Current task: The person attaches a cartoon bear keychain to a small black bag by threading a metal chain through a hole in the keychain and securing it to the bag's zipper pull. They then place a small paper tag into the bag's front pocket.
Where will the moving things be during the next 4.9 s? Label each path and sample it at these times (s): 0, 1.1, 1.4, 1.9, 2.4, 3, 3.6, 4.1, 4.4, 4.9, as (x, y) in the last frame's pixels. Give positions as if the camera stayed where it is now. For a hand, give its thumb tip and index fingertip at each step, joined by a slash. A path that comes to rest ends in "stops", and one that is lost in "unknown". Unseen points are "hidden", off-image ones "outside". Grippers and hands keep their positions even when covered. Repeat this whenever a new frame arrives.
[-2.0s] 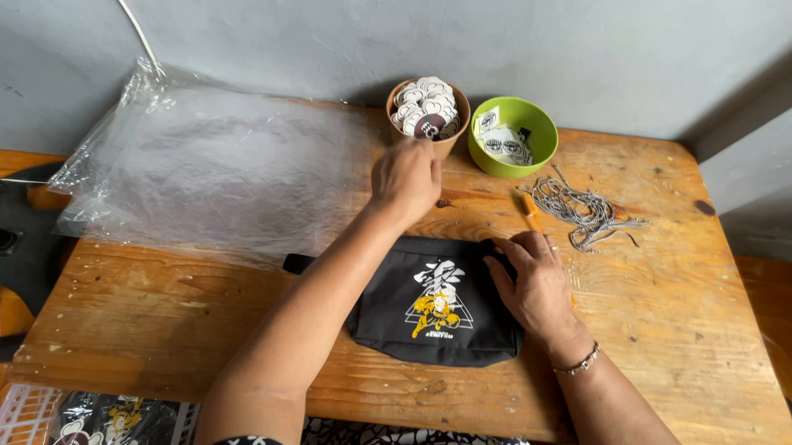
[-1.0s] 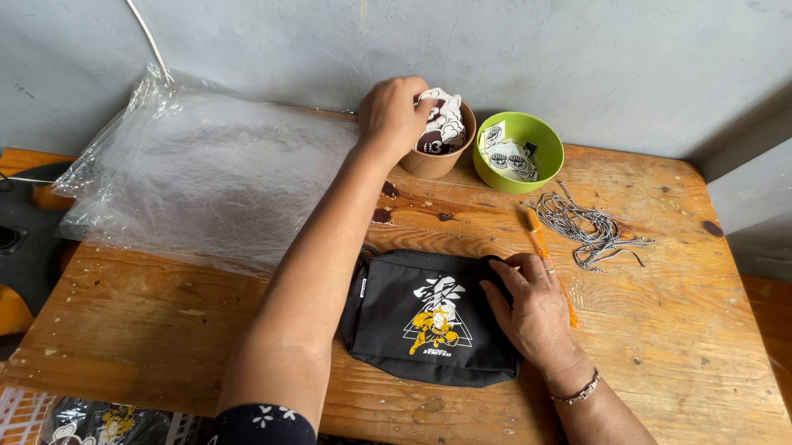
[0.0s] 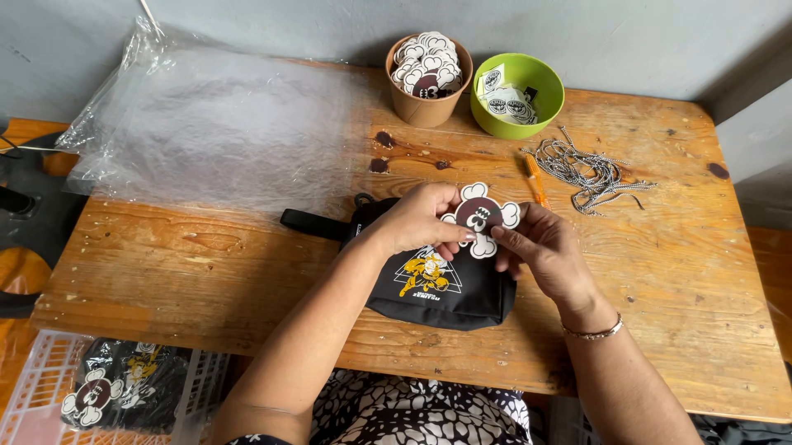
bear-shaped skull keychain tag: (479, 219) (455, 232) (463, 234) (465, 237) (467, 240) (464, 227) (448, 200) (445, 185) (445, 187) (451, 196)
short metal ball chain: hidden hidden hidden hidden (591, 156) (546, 144) (470, 202) (462, 193) stops
left hand: (471, 240)/(471, 220) (464, 215)/(462, 203) (470, 209)/(471, 199) (471, 215)/(474, 204) (473, 219)/(477, 209) (461, 206)/(466, 201) (444, 187)/(448, 170) (437, 182)/(436, 169) (443, 183)/(445, 176) (453, 190)/(454, 193)
right hand: (492, 232)/(500, 231) (481, 232)/(483, 255) (556, 187)/(557, 172) (565, 185)/(567, 181) (597, 155)/(603, 162) (557, 164)/(562, 152) (469, 210)/(474, 206) (464, 195)/(465, 194) (456, 193)/(462, 200) (464, 194)/(468, 202)

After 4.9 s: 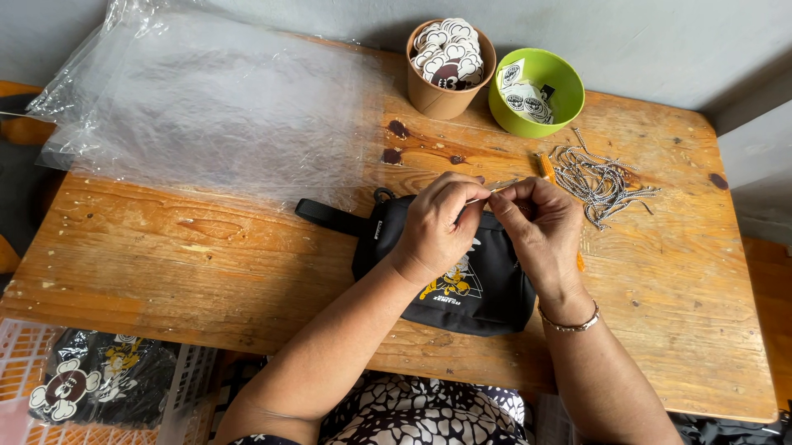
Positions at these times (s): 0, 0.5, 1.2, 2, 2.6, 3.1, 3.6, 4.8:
bear-shaped skull keychain tag: (483, 197) (482, 192) (481, 201) (489, 211) (491, 232) (496, 232) (495, 235) (495, 224)
short metal ball chain: (493, 193) (500, 188) (498, 191) (518, 252) (508, 239) (505, 210) (500, 211) (507, 207)
left hand: (483, 190)/(487, 194) (476, 185)/(480, 174) (486, 196)/(498, 185) (485, 195)/(499, 187) (498, 211)/(500, 204) (508, 211)/(510, 210) (495, 207)/(492, 216) (500, 202)/(507, 195)
right hand: (491, 194)/(494, 202) (497, 190)/(499, 200) (493, 192)/(496, 202) (497, 195)/(503, 206) (496, 210)/(505, 219) (504, 207)/(507, 219) (501, 212)/(500, 219) (513, 202)/(513, 210)

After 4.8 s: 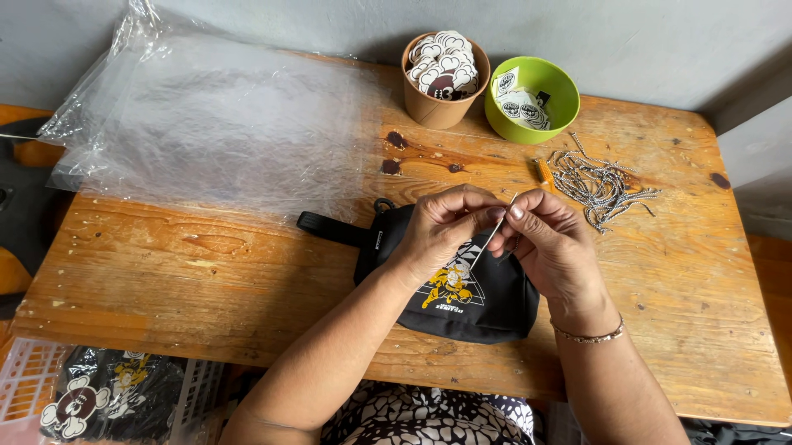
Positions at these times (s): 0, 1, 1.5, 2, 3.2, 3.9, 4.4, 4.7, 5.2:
bear-shaped skull keychain tag: (494, 231) (501, 216) (498, 211) (496, 213) (504, 220) (497, 221) (497, 226) (485, 226) (470, 251)
short metal ball chain: (505, 214) (509, 211) (495, 206) (499, 204) (505, 203) (499, 206) (501, 212) (491, 209) (466, 213)
left hand: (497, 210)/(504, 203) (517, 241)/(514, 214) (489, 206)/(493, 197) (485, 201)/(492, 191) (491, 210)/(505, 196) (487, 206)/(495, 196) (497, 210)/(502, 207) (492, 205)/(500, 211) (458, 187)/(456, 191)
right hand: (511, 209)/(511, 217) (518, 202)/(516, 210) (500, 209)/(498, 202) (509, 208)/(510, 209) (505, 204)/(514, 209) (501, 209)/(510, 209) (502, 215)/(511, 211) (493, 213)/(500, 215) (467, 244)/(469, 221)

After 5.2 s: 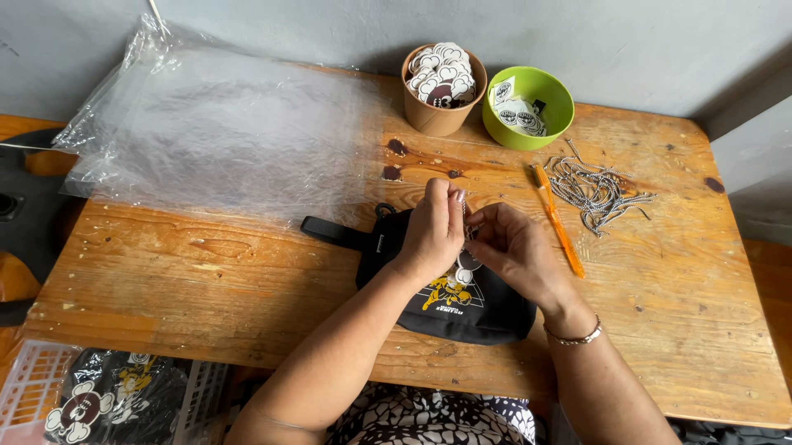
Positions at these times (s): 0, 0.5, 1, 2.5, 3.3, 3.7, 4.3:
bear-shaped skull keychain tag: (469, 253) (474, 257) (475, 260) (519, 302) (515, 292) (493, 287) (493, 284)
short metal ball chain: (464, 216) (467, 219) (473, 222) (533, 270) (500, 253) (489, 241) (498, 237)
left hand: (456, 191)/(455, 195) (464, 198)/(460, 200) (467, 200)/(463, 201) (489, 258)/(463, 212) (469, 229)/(459, 209) (486, 217)/(483, 227) (489, 227)/(484, 238)
right hand: (465, 247)/(468, 225) (486, 243)/(480, 226) (489, 212)/(482, 210) (547, 272)/(541, 271) (505, 247)/(505, 244) (492, 238)/(491, 242) (499, 236)/(495, 242)

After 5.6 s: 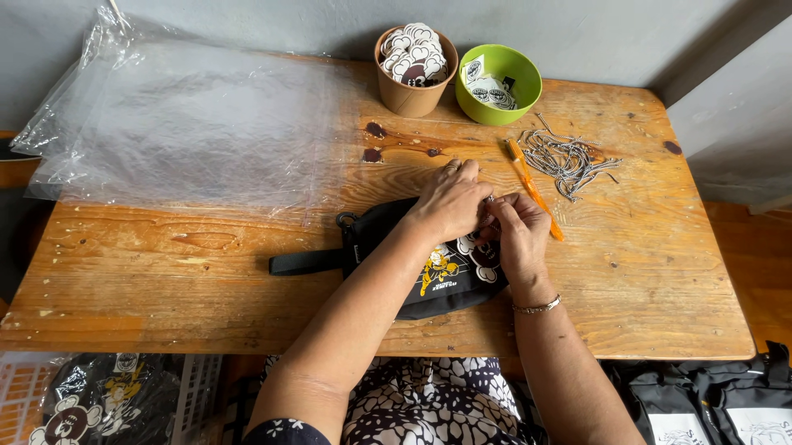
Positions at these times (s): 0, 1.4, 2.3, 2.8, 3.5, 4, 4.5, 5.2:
left hand: (463, 201)/(488, 202) (481, 205)/(482, 205) (480, 203)/(493, 208) (475, 201)/(475, 191) (481, 202)/(481, 190) (488, 200)/(480, 193) (481, 197)/(480, 195) (496, 204)/(491, 199)

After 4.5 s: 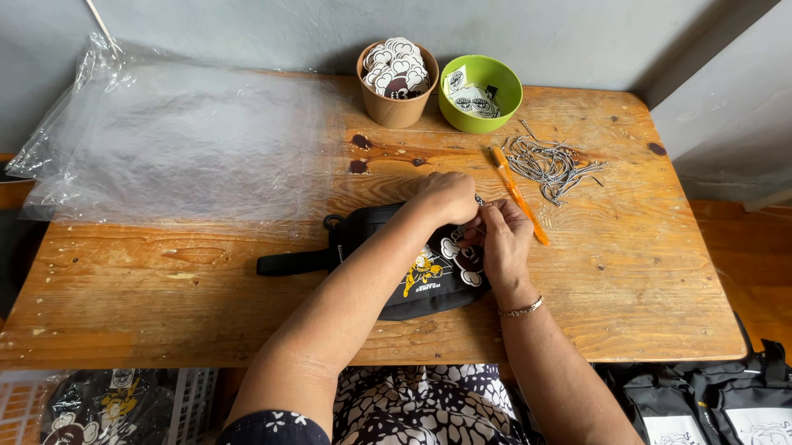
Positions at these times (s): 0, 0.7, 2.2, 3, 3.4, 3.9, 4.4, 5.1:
short metal ball chain: (479, 208) (483, 209) (476, 203) (459, 199) stops
left hand: (466, 204)/(466, 203) (481, 212)/(476, 206) (455, 194)/(444, 182) (449, 193)/(456, 188) stops
right hand: (481, 207)/(478, 215) (484, 209)/(479, 217) (479, 209)/(477, 215) (458, 206)/(458, 208) (456, 197)/(457, 198) stops

